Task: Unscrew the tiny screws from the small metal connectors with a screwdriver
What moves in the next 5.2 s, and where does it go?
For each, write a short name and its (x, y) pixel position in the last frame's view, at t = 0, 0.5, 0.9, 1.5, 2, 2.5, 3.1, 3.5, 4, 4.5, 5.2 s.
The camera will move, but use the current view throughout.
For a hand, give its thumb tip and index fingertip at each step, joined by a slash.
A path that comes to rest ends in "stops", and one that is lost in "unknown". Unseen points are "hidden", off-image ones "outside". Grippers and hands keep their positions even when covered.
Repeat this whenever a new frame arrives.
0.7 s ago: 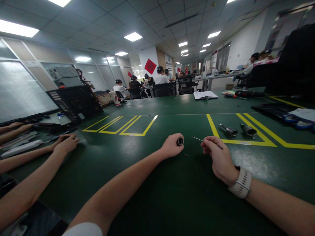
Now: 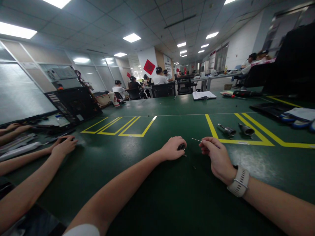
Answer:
small cylindrical metal connector: (181, 147) (183, 151) (183, 152) (181, 153) (179, 156) (170, 145) (176, 159) (182, 163) (185, 168) (187, 175) (188, 175)
small purple-handled screwdriver: (201, 142) (201, 142) (203, 143) (191, 152) (184, 200) (224, 172) (225, 198) (225, 190) (231, 185) (223, 209) (226, 213)
left hand: (184, 151)/(186, 149) (191, 155)/(191, 153) (208, 178)/(202, 171) (230, 230)/(212, 208) (190, 152)/(190, 161) (181, 152)/(177, 139) (187, 171)/(184, 154) (184, 172)/(187, 156) (188, 177)/(190, 162) (194, 181)/(195, 169) (192, 181)/(195, 168)
right hand: (201, 140)/(202, 141) (199, 141)/(199, 141) (199, 141)/(199, 142) (184, 150)/(182, 153) (181, 215)/(172, 204) (206, 164)/(209, 178) (202, 189)/(228, 215) (203, 178)/(222, 205) (218, 176)/(220, 195) (204, 196)/(208, 215) (206, 202)/(211, 220)

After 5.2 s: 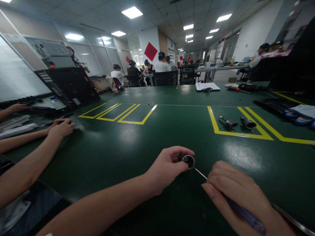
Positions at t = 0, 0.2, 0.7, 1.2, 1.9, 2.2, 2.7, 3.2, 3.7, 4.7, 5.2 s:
small cylindrical metal connector: (188, 161) (187, 162) (186, 162) (186, 163) (185, 159) (185, 157) (186, 159) (188, 164) (188, 164) (188, 165) (190, 168)
small purple-handled screwdriver: (226, 197) (224, 202) (224, 202) (231, 202) (224, 195) (229, 207) (226, 198) (223, 202) (221, 204) stops
left hand: (192, 167)/(195, 155) (192, 166)/(195, 156) (189, 164)/(194, 156) (189, 162)/(193, 157) (189, 162)/(192, 153) (190, 159)/(191, 151) (191, 162)/(191, 154) (192, 164)/(195, 157) (191, 164)/(195, 158) (191, 164)/(196, 158) (192, 167)/(199, 160)
right hand: (206, 187)/(210, 203) (204, 188)/(208, 206) (205, 186)/(209, 205) (211, 185)/(219, 209) (201, 186)/(221, 214) (208, 194)/(219, 220) (210, 188)/(208, 201) (207, 187)/(207, 201) (203, 188)/(206, 204) (202, 191)/(208, 208) (202, 193)/(207, 207)

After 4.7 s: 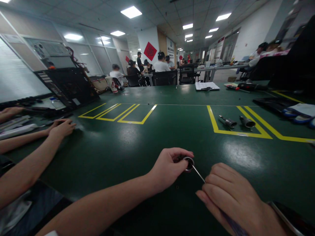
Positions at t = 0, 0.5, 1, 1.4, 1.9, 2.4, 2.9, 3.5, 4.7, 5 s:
small cylindrical metal connector: (188, 164) (190, 167) (188, 165) (187, 165) (187, 164) (183, 155) (184, 157) (186, 157) (186, 162) (185, 156)
small purple-handled screwdriver: (218, 201) (219, 202) (218, 202) (217, 203) (219, 203) (207, 179) (217, 191) (222, 193) (219, 197) (224, 185)
left hand: (191, 163)/(196, 157) (192, 166)/(198, 159) (190, 164)/(196, 158) (190, 164)/(196, 158) (190, 164)/(194, 157) (186, 159)/(189, 149) (187, 159)/(187, 149) (189, 160)/(190, 151) (188, 161)/(194, 156) (190, 166)/(190, 150)
right hand: (201, 189)/(207, 206) (201, 191)/(206, 205) (203, 192)/(209, 209) (201, 192)/(207, 212) (206, 190)/(210, 211) (195, 167)/(202, 192) (197, 180)/(206, 204) (209, 183)/(207, 197) (204, 184)/(204, 198) (210, 176)/(212, 190)

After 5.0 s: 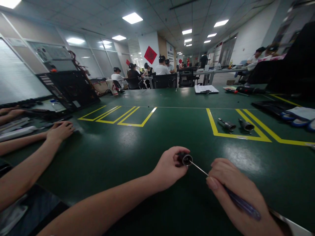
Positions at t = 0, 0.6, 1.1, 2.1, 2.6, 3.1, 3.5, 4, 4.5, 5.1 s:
small cylindrical metal connector: (186, 159) (184, 134) (175, 125) (178, 130) stops
small purple-handled screwdriver: (224, 188) (214, 141) (196, 127) (193, 133) (193, 135) (193, 134) (194, 135) (193, 133) stops
left hand: (190, 169)/(190, 153) (190, 142)/(186, 135) (183, 129)/(178, 126) (184, 132)/(181, 132) (182, 131)/(180, 132) (183, 132)/(180, 132) (183, 134)/(181, 134) (182, 132)/(180, 132) stops
right hand: (211, 180)/(212, 194) (203, 135)/(203, 140) (201, 122)/(197, 127) (197, 129)/(192, 133) (193, 132)/(190, 135) (195, 130)/(191, 133) (196, 130)/(192, 134) (195, 130)/(191, 133) stops

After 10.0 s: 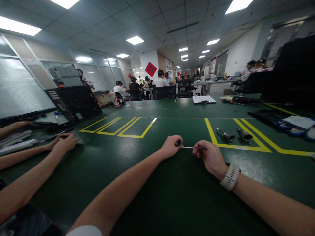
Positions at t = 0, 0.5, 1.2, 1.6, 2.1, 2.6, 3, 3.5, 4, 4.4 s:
right hand: (198, 143)/(195, 147) (198, 141)/(196, 146) (189, 146)/(185, 150) (192, 144)/(188, 148) (193, 143)/(190, 147) (191, 144)/(187, 149) (195, 142)/(191, 145) stops

